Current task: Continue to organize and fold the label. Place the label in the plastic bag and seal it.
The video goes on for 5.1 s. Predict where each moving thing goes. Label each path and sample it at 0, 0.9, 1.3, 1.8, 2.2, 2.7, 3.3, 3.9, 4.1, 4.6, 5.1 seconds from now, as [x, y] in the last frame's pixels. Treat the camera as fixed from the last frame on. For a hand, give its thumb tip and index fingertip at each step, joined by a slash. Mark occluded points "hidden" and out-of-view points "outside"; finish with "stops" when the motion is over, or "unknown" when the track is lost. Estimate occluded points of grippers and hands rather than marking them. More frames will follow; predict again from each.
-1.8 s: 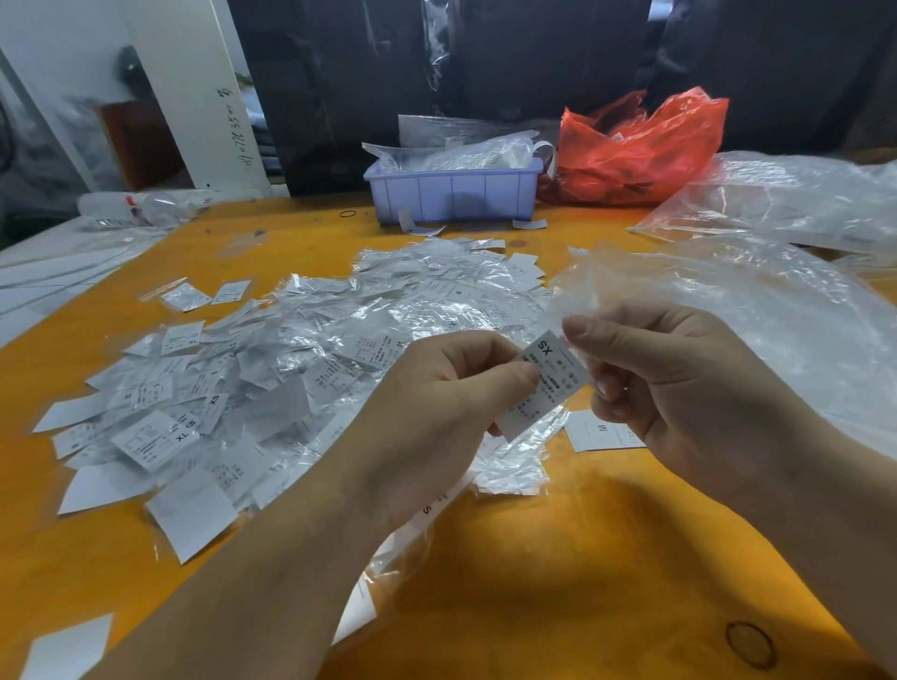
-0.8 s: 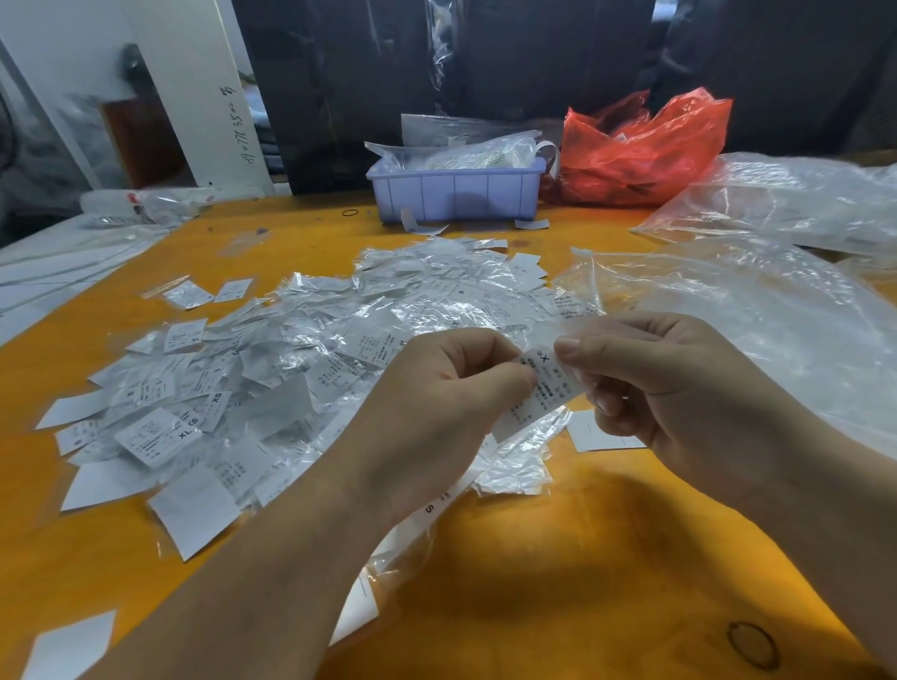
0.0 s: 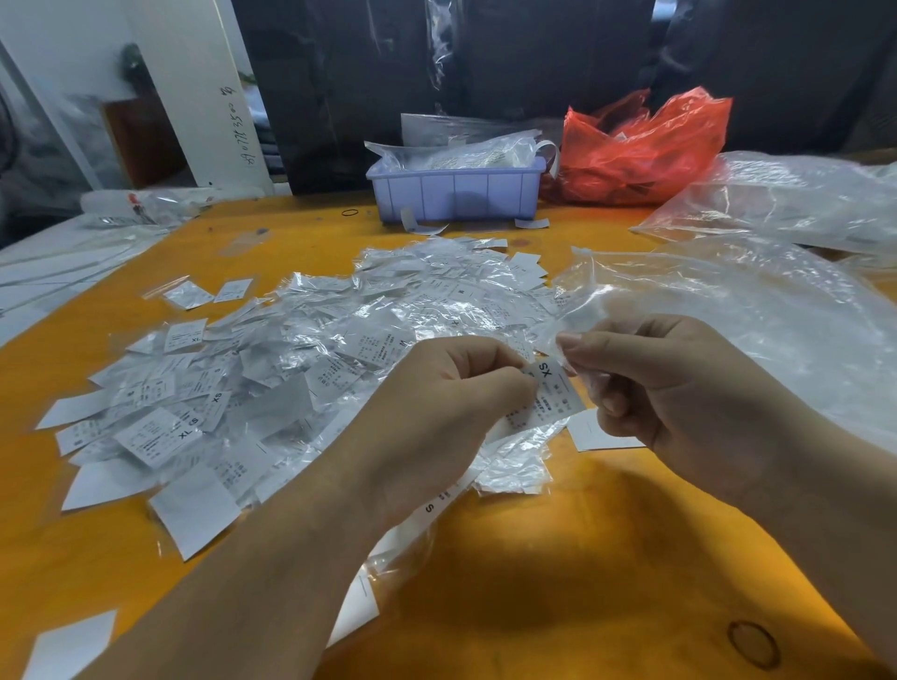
white XS size label: [538, 397] [527, 398] [519, 399] [516, 388] [534, 374] [547, 343] [577, 342] [527, 338] [459, 358] hidden hidden
small clear plastic bag: [583, 329] [584, 329] [575, 329] [559, 337] [558, 341] [563, 334] [574, 342] [530, 338] [459, 355] hidden hidden
left hand: [541, 381]/[547, 410] [545, 375]/[547, 402] [537, 376]/[546, 398] [526, 361]/[531, 380] [535, 350]/[546, 377] [512, 353]/[529, 362] [527, 359]/[543, 352] [484, 339]/[484, 358] [450, 347]/[441, 346] [593, 442]/[596, 414] [619, 475]/[620, 425]
right hand: [561, 354]/[584, 391] [553, 363]/[572, 387] [562, 362]/[554, 392] [534, 380]/[551, 395] [550, 363]/[552, 385] [577, 338]/[564, 354] [545, 362]/[529, 354] [571, 349]/[569, 340] [576, 357]/[572, 350] [625, 365]/[591, 359] [649, 386]/[609, 352]

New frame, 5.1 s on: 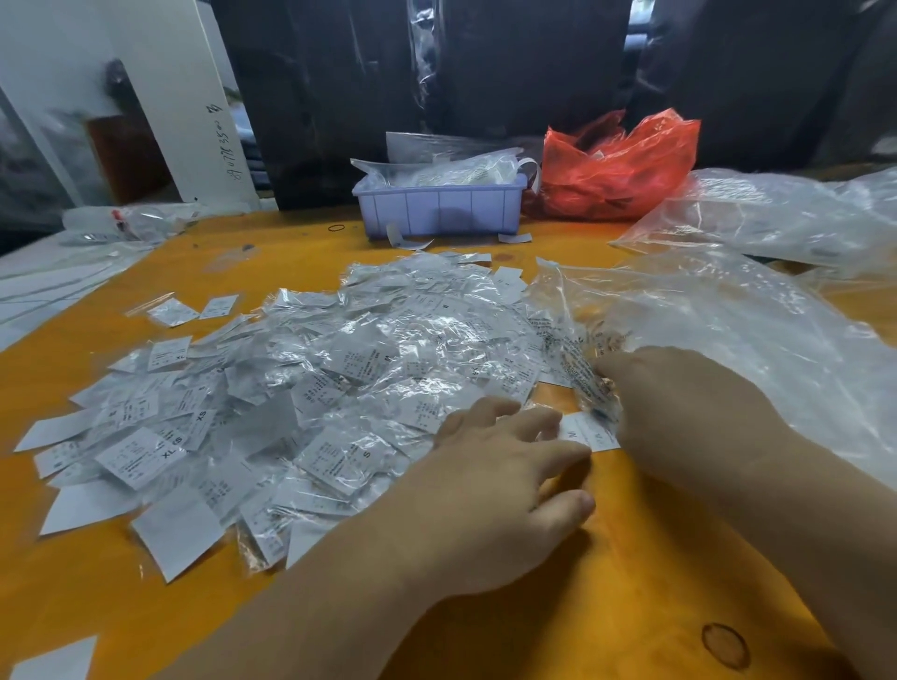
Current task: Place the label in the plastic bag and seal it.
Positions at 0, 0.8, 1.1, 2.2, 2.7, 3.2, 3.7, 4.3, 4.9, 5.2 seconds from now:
white M label with care symbols: [582, 433] [589, 450] [567, 409] [479, 334] [467, 332] [473, 314] [480, 303] [506, 332] [491, 330] [486, 342]
small clear plastic bag: hidden [569, 367] [555, 365] [532, 368] [519, 371] [520, 409] [521, 416] [524, 424] [544, 401] [548, 394]
left hand: [597, 485]/[598, 435] [576, 436]/[565, 431] [570, 408]/[561, 410] [459, 334]/[476, 337] [423, 312]/[481, 311] [456, 339]/[458, 299] [501, 337]/[497, 339] [522, 370]/[504, 370] [510, 353]/[511, 357] [490, 341]/[503, 331]
right hand: [626, 397]/[588, 364] [597, 375]/[560, 356] [585, 347]/[541, 310] [548, 367]/[534, 364] [541, 381]/[547, 365] [512, 417]/[506, 351] [504, 429]/[493, 355] [510, 415]/[494, 352] [526, 381]/[526, 335] [520, 382]/[528, 337]

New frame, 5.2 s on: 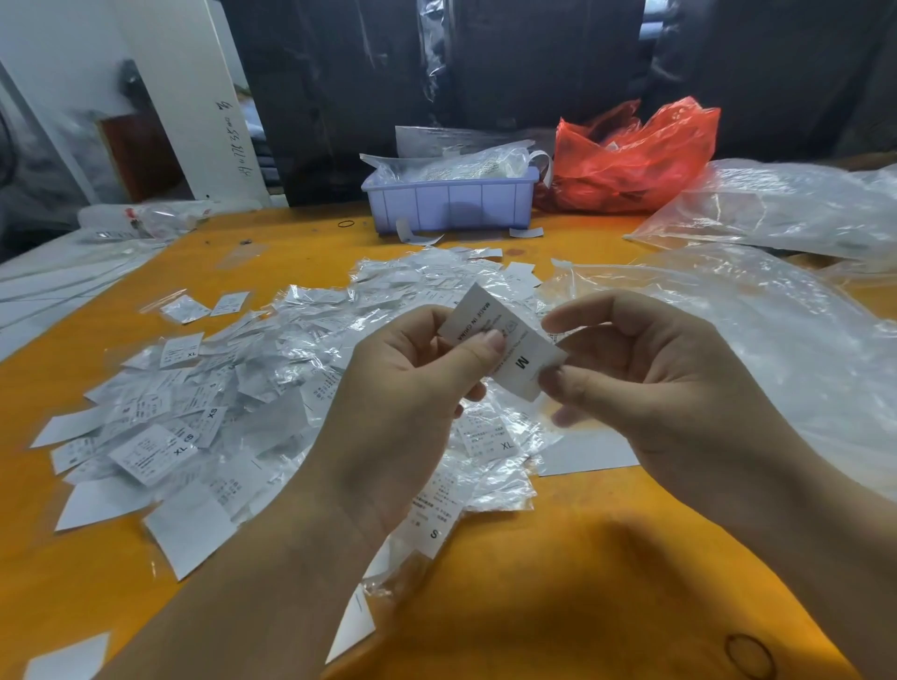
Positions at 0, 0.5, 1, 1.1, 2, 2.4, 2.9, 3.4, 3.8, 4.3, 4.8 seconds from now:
white M label with care symbols: [502, 342] [517, 361] [526, 388] [523, 389] [498, 389] [503, 394] [497, 383] [501, 389] [488, 385] [505, 387] [499, 385]
small clear plastic bag: [563, 394] [599, 385] [592, 378] [590, 380] [576, 390] [578, 376] [578, 352] [581, 370] [572, 351] [588, 357] [576, 381]
left hand: [503, 339]/[517, 329] [524, 363]/[518, 359] [547, 378]/[546, 392] [539, 373]/[538, 391] [510, 365]/[516, 381] [516, 369]/[522, 386] [513, 361]/[517, 375] [516, 363]/[522, 379] [502, 373]/[513, 378] [522, 372]/[530, 380] [517, 368]/[525, 377]
right hand: [534, 381]/[542, 334] [565, 338]/[571, 309] [559, 335]/[548, 329] [559, 343]/[547, 339] [544, 412]/[530, 334] [548, 380]/[545, 313] [563, 365]/[573, 287] [547, 387]/[545, 317] [555, 368]/[564, 305] [570, 362]/[569, 310] [561, 401]/[546, 333]

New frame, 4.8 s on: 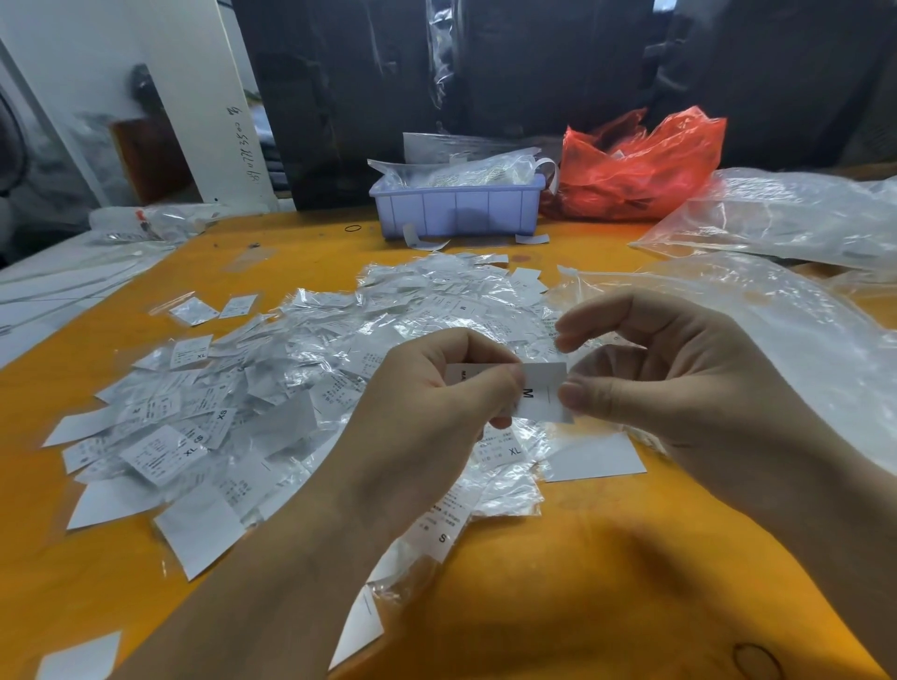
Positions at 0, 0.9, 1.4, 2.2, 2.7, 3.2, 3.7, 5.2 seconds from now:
white M label with care symbols: [509, 391] [494, 398] [473, 379] [512, 362] [496, 364] [519, 374] [525, 396] [590, 352]
small clear plastic bag: [586, 388] [574, 388] [566, 368] [576, 334] [581, 330] [569, 347] [581, 351] [589, 352]
left hand: [527, 375]/[535, 383] [578, 361]/[574, 405] [547, 371]/[539, 385] [504, 350]/[530, 350] [487, 350]/[513, 359] [510, 359]/[535, 383] [526, 363]/[541, 397] [540, 362]/[533, 348]
right hand: [571, 408]/[556, 340] [565, 384]/[565, 341] [559, 403]/[532, 353] [585, 358]/[582, 362] [595, 354]/[590, 363] [582, 369]/[578, 376] [544, 403]/[551, 408] [566, 378]/[537, 352]

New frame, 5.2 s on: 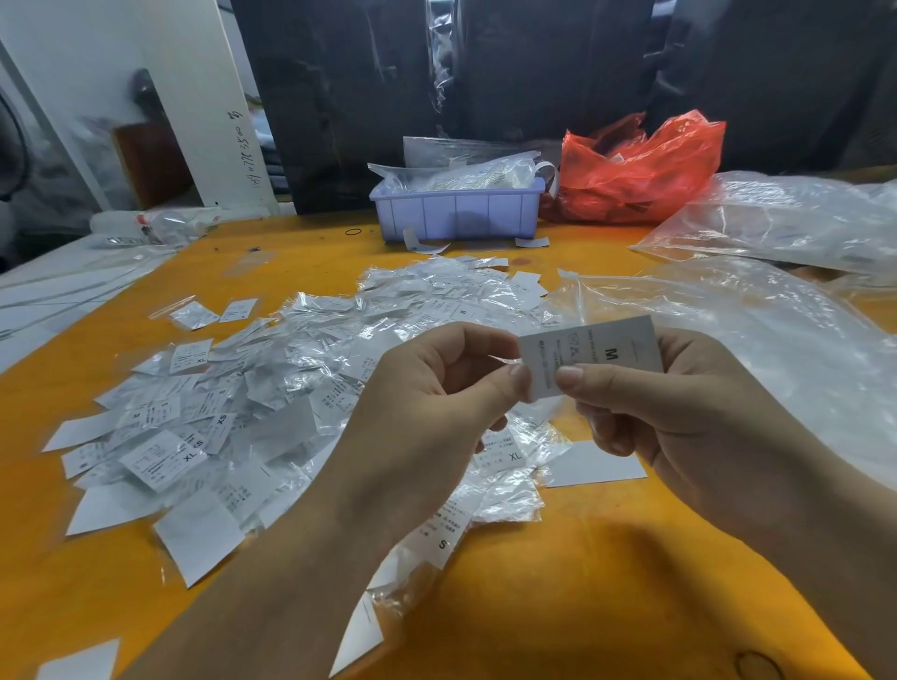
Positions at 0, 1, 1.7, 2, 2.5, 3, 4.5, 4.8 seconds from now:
white M label with care symbols: [590, 358] [471, 404] hidden hidden hidden hidden hidden hidden
small clear plastic bag: [589, 358] [471, 401] hidden hidden hidden hidden hidden hidden
white M label with dense text: [594, 463] [594, 463] [580, 408] [587, 393] [553, 401] [566, 411] [578, 402] [572, 395]
left hand: [540, 368]/[533, 353] [453, 374]/[446, 343] [516, 385]/[503, 369] [549, 360]/[564, 405] [526, 407]/[538, 404] [533, 414]/[540, 419] [533, 411]/[553, 400] [532, 406]/[548, 397]
right hand: [566, 384]/[537, 357] [582, 391]/[572, 369] [568, 406]/[585, 412] [547, 414]/[548, 390] [620, 358]/[596, 361] [654, 407]/[626, 395] [621, 366]/[636, 363] [627, 337]/[643, 348]

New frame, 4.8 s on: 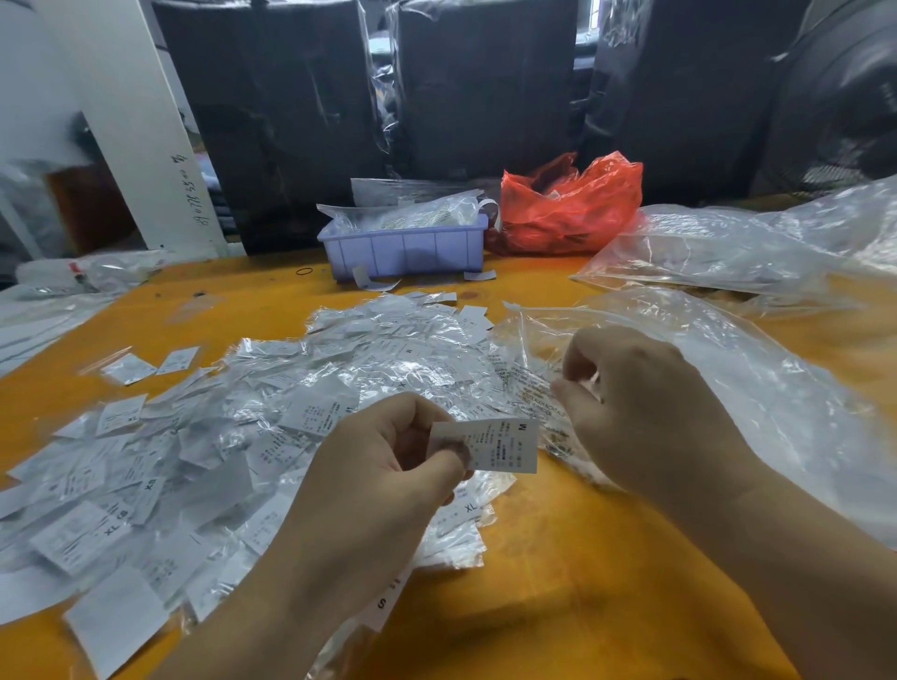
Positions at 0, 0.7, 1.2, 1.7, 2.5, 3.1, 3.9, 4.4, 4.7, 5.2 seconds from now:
white M label with dense text: [484, 446] [443, 412] [428, 420] hidden hidden [460, 414] [442, 418] [443, 483] [458, 500] [451, 475]
small clear plastic bag: [576, 397] [492, 440] [471, 453] [479, 449] [464, 395] [523, 350] [496, 362] [514, 349] [504, 359] [505, 360]
left hand: [465, 449]/[477, 440] [415, 413]/[448, 379] [442, 412]/[473, 435] [472, 425]/[474, 449] [422, 378]/[432, 397] [461, 427]/[464, 403] [435, 411]/[453, 408] [444, 422]/[466, 458] [470, 440]/[480, 477] [454, 418]/[480, 436]
right hand: [555, 373]/[569, 383] [490, 399]/[513, 393] [451, 454]/[456, 416] [471, 438]/[462, 383] [474, 429]/[486, 452] [524, 359]/[522, 379] [495, 397]/[500, 426] [507, 372]/[499, 399] [497, 391]/[511, 418] [502, 382]/[503, 414]

